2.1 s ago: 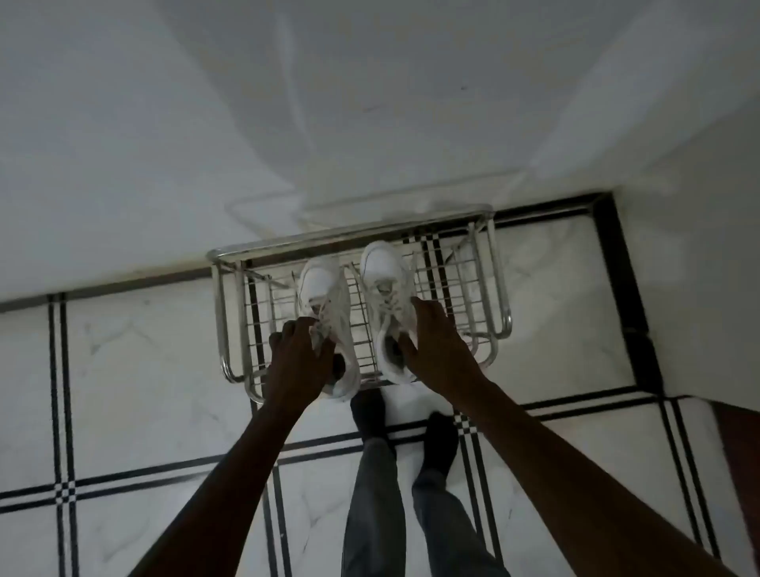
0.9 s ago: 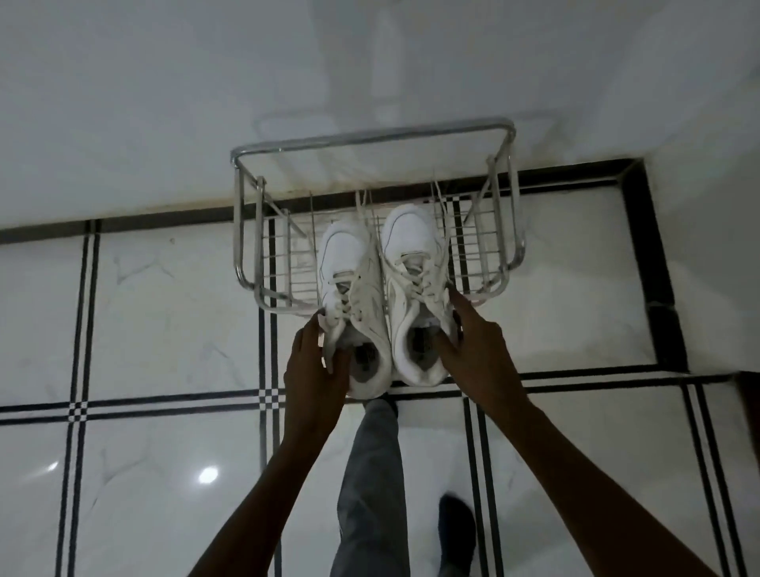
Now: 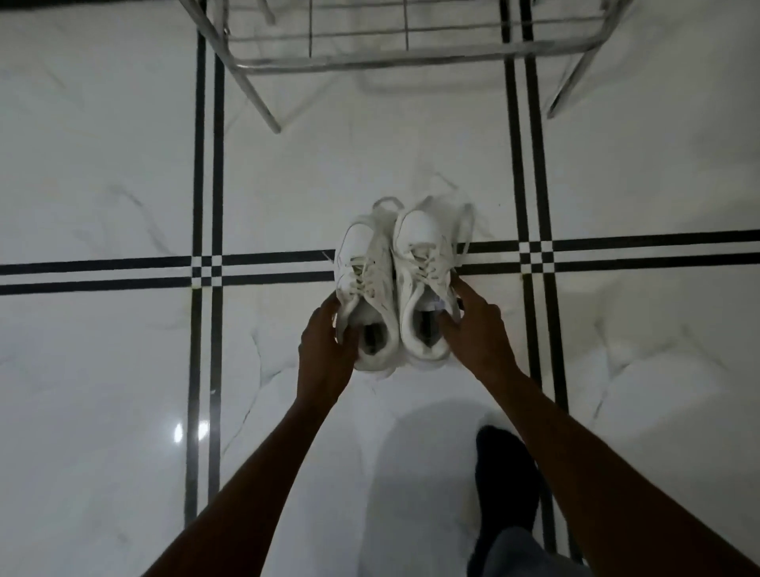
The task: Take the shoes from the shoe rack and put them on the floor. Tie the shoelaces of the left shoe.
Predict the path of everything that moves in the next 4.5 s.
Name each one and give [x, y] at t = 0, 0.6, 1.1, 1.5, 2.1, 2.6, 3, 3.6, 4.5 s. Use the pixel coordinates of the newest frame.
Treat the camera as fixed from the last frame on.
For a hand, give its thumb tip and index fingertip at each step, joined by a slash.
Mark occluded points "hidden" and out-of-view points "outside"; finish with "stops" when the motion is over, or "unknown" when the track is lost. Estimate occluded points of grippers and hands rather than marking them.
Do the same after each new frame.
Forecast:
white lace-up sneaker: [366, 294] [361, 301] [364, 321] [356, 331] [361, 326] [354, 325] [350, 328] [348, 340] [350, 336]
left hand: [354, 326]/[341, 299] [352, 323]/[340, 330] [327, 281]/[342, 282] [313, 284]/[315, 261] [355, 303]/[356, 306] [316, 303]/[318, 306] [315, 306]/[319, 315] [304, 270]/[325, 279] [318, 279]/[336, 285]
right hand: [437, 311]/[450, 273] [372, 300]/[376, 293] [366, 280]/[364, 276] [368, 280]/[369, 275] [357, 305]/[365, 304] [383, 296]/[381, 293] [377, 295]/[373, 294] [351, 275]/[342, 275] [354, 304]/[348, 295]

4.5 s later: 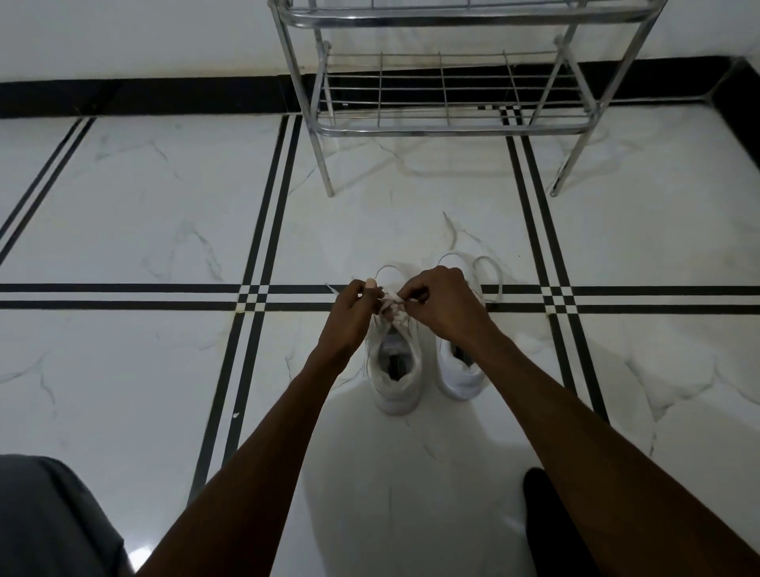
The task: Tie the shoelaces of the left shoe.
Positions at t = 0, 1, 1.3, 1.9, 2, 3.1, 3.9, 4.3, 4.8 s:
left hand: [371, 278]/[383, 293] [322, 309]/[307, 315] [349, 322]/[354, 313] [372, 319]/[373, 321] [372, 319]/[371, 320] [360, 334]/[365, 332] [329, 349]/[355, 339] [360, 320]/[368, 335] [369, 280]/[380, 299]
right hand: [402, 303]/[397, 296] [450, 294]/[459, 283] [453, 277]/[475, 260] [464, 251]/[445, 273] [432, 267]/[447, 290] [416, 320]/[417, 323] [435, 344]/[437, 347] [423, 309]/[426, 320] [412, 274]/[397, 289]

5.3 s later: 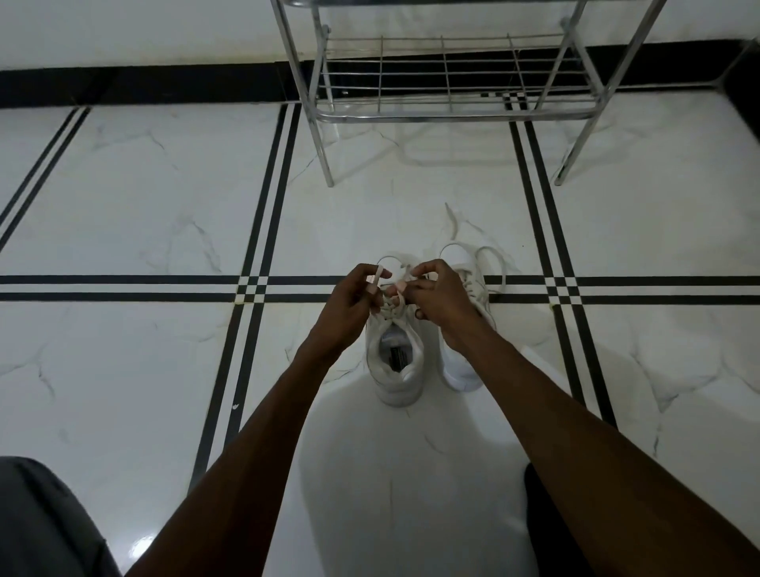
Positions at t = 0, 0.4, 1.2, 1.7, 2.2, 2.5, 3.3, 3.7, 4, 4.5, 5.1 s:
left hand: [372, 286]/[386, 280] [382, 297]/[372, 263] [379, 291]/[376, 274] [381, 299]/[390, 286] [379, 298]/[383, 285] [362, 301]/[359, 291] [339, 306]/[344, 307] [312, 324]/[326, 322] [314, 329]/[329, 328] [363, 311]/[367, 302] [327, 329]/[352, 320]
right hand: [398, 286]/[411, 277] [384, 294]/[381, 290] [401, 295]/[395, 293] [392, 289]/[396, 286] [403, 291]/[399, 291] [433, 288]/[429, 294] [448, 303]/[440, 302] unknown

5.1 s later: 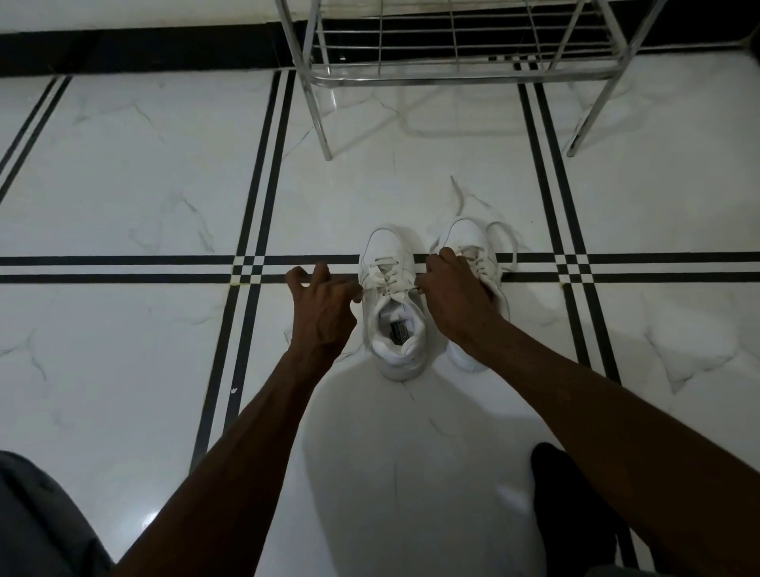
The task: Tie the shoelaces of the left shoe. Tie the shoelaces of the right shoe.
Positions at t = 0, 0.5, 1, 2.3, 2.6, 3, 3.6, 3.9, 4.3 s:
white lace-up sneaker: [393, 303] [388, 303] [350, 300] [416, 298] stops
white lace-up sneaker: [476, 292] [476, 292] [476, 292] [510, 294] [503, 296] [509, 293] [523, 302] [515, 300] [512, 298]
left hand: [327, 310]/[353, 301] [359, 272]/[366, 285] [318, 264]/[341, 286] [450, 263]/[450, 270] [443, 274]/[437, 276] [448, 254]/[459, 273] [463, 223]/[470, 254] [457, 227]/[469, 253] [460, 229]/[465, 224]
right hand: [430, 289]/[434, 301] [411, 294]/[402, 290] [380, 292]/[372, 279] [498, 275]/[496, 271] [507, 275]/[506, 272] [492, 262]/[487, 265] [467, 241]/[466, 262] [475, 267]/[478, 264] [472, 249]/[479, 239]

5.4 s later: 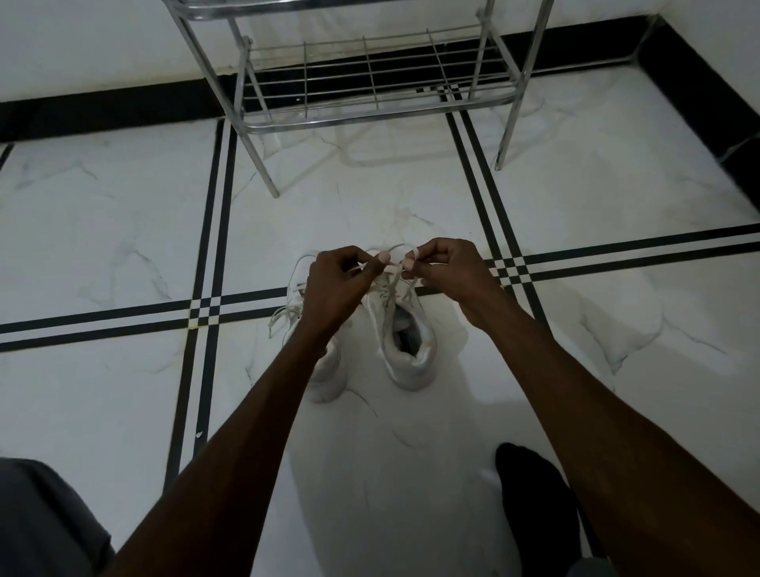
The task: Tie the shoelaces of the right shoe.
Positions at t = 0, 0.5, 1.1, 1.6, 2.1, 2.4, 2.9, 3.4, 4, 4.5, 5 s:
left hand: [387, 250]/[378, 275] [355, 279]/[348, 278] [382, 283]/[385, 270] [329, 308]/[336, 310] [366, 312]/[374, 299] [351, 319]/[364, 317] [370, 300]/[368, 301] [361, 305]/[362, 301] [371, 319]/[375, 306] [362, 317]/[369, 309] [366, 278]/[377, 305]
right hand: [403, 264]/[410, 263] [402, 271]/[410, 268] [391, 271]/[397, 265] [459, 293]/[454, 297] [425, 293]/[424, 260] [416, 293]/[418, 296] [422, 292]/[427, 299] [425, 295]/[432, 299] [422, 297]/[418, 296] [421, 298]/[421, 300] [422, 254]/[418, 278]

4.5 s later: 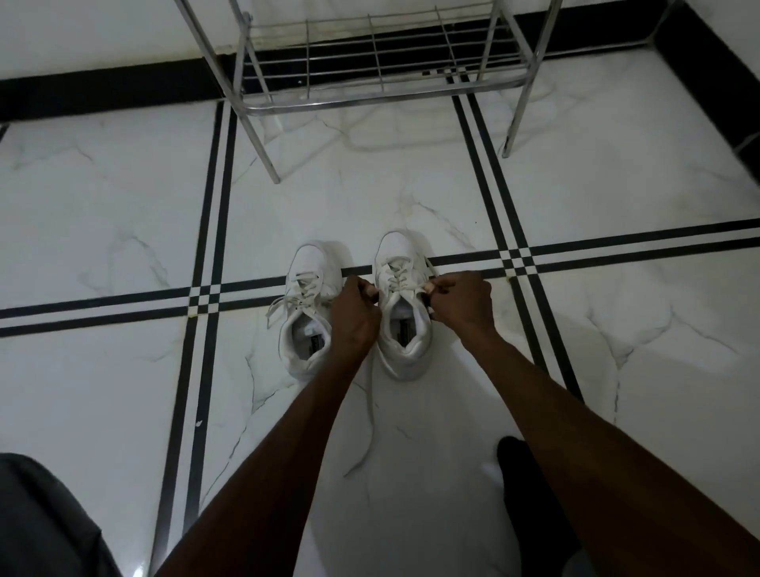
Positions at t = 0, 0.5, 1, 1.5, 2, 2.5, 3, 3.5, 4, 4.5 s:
left hand: [363, 306]/[371, 298] [369, 266]/[380, 294] [357, 233]/[374, 264] [383, 247]/[386, 264] [379, 272]/[392, 260] [389, 269]/[378, 245] [386, 276]/[384, 257] [376, 273]/[386, 257] [374, 272]/[376, 271] [351, 281]/[360, 280]
right hand: [424, 288]/[424, 290] [427, 242]/[422, 267] [415, 245]/[399, 247] [412, 258]/[413, 251] [407, 266]/[407, 262] [396, 256]/[397, 257] [404, 267]/[398, 262] [402, 263]/[406, 259] [422, 267]/[429, 266] [445, 288]/[450, 281]

